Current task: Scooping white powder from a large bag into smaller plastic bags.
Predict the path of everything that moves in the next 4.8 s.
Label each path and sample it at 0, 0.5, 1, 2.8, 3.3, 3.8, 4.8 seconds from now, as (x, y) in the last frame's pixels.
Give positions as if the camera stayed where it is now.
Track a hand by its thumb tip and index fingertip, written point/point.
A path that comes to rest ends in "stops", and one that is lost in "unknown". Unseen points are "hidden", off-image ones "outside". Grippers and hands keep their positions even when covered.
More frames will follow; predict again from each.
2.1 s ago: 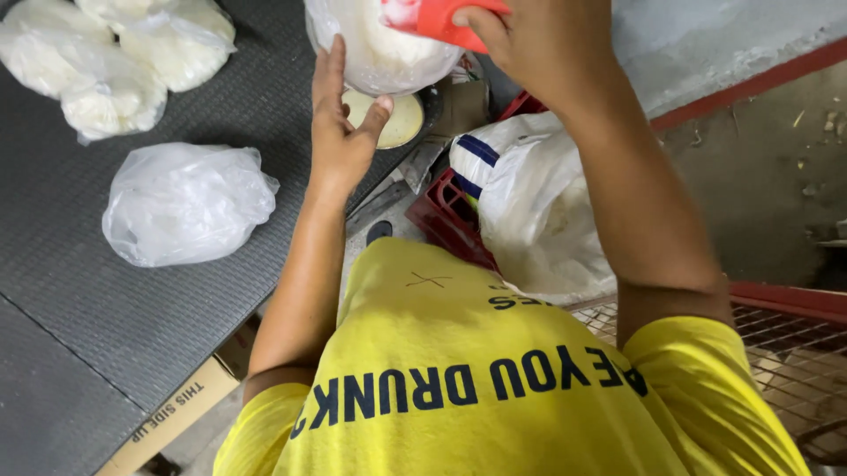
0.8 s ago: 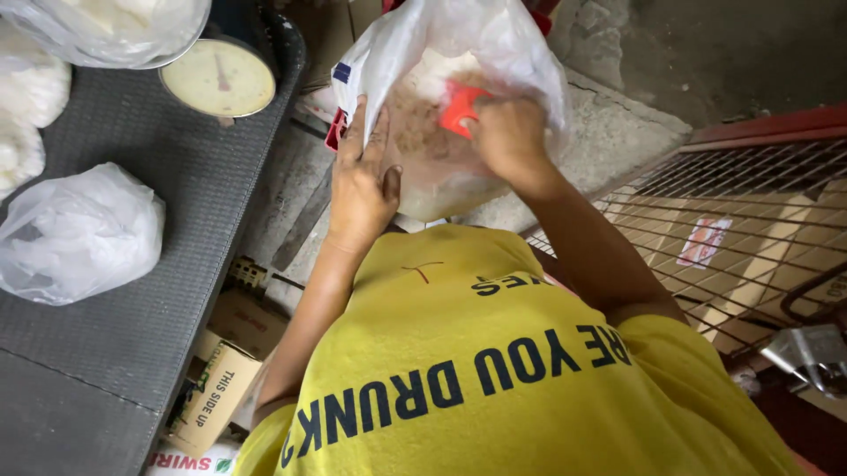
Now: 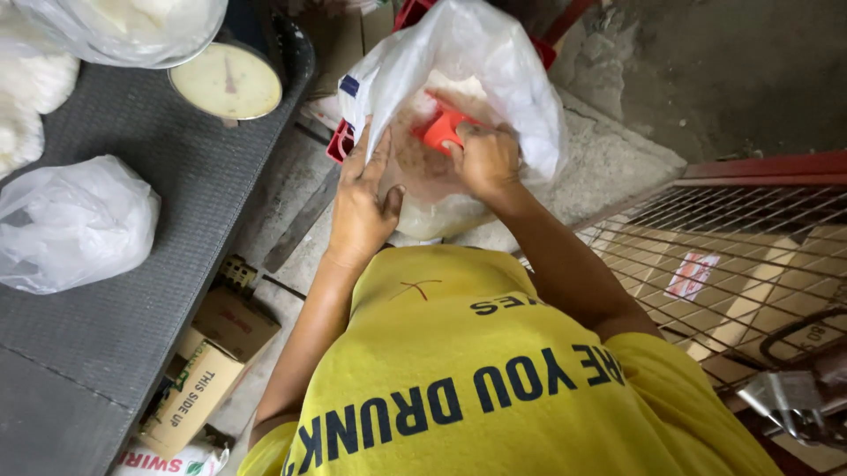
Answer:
red plastic scoop: (445, 124) (475, 154) (509, 136) (279, 20) (275, 26) (271, 33) (530, 143)
left hand: (394, 192)/(386, 122) (390, 177)/(386, 120) (281, 163)/(229, 109) (217, 113)/(167, 63) (221, 110)/(166, 59) (222, 116)/(145, 59) (418, 177)/(436, 120)
right hand: (448, 143)/(463, 136) (503, 174)/(513, 172) (560, 169)/(577, 177) (300, 20)/(322, 1) unknown

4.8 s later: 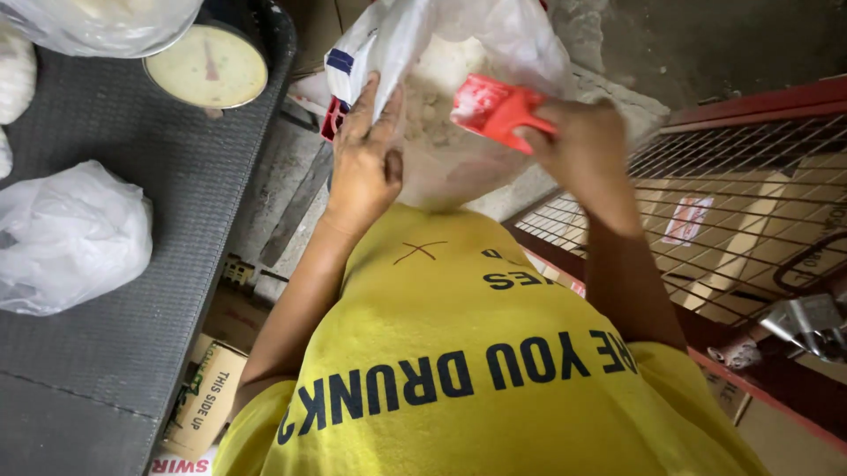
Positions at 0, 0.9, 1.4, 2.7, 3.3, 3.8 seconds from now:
red plastic scoop: (500, 112) (452, 119) (443, 117) (494, 123) outside outside
left hand: (388, 155)/(401, 92) (380, 155)/(395, 88) (378, 157)/(394, 92) (381, 151)/(389, 98) (186, 108)/(104, 64) (200, 88)/(111, 42)
right hand: (519, 131)/(533, 113) (465, 135)/(470, 133) (449, 138)/(461, 127) (530, 145)/(544, 139) (492, 33)/(527, 20) outside

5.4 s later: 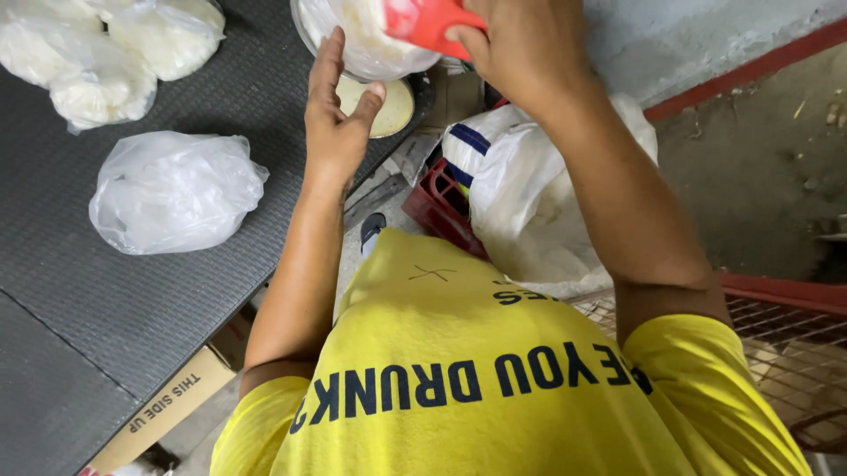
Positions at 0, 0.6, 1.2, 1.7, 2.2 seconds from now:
red plastic scoop: (431, 21) (593, 101) (638, 177) (548, 150) (534, 141)
left hand: (379, 88)/(337, 32) (445, 97)/(424, 44) (527, 177)/(555, 140) (497, 177)/(532, 129) (503, 174)/(541, 127)
right hand: (459, 38)/(471, 10) (620, 111)/(626, 121) (666, 207)/(667, 214) (550, 168)/(566, 162) (536, 160)/(549, 155)

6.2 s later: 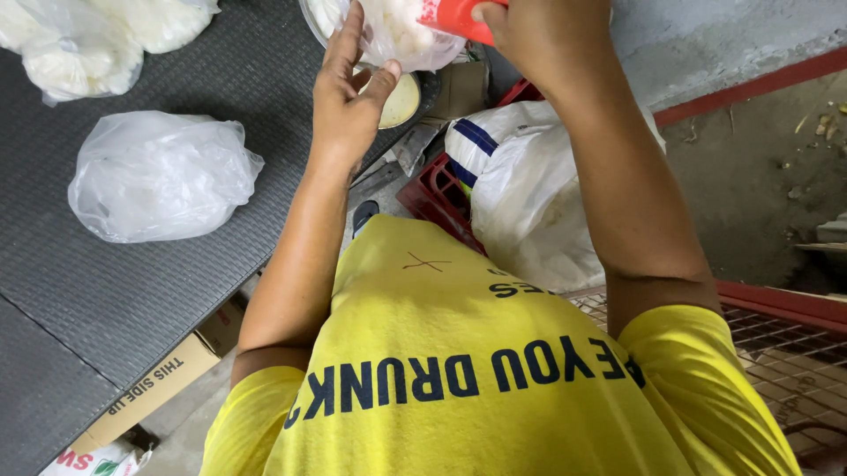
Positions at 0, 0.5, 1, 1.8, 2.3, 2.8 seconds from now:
red plastic scoop: hidden hidden hidden (651, 200) (543, 201) (567, 258)
left hand: (395, 69)/(356, 1) (397, 70)/(356, 2) (399, 78)/outside (537, 165)/(545, 111) (499, 169)/(506, 112) (422, 132)/(400, 66)

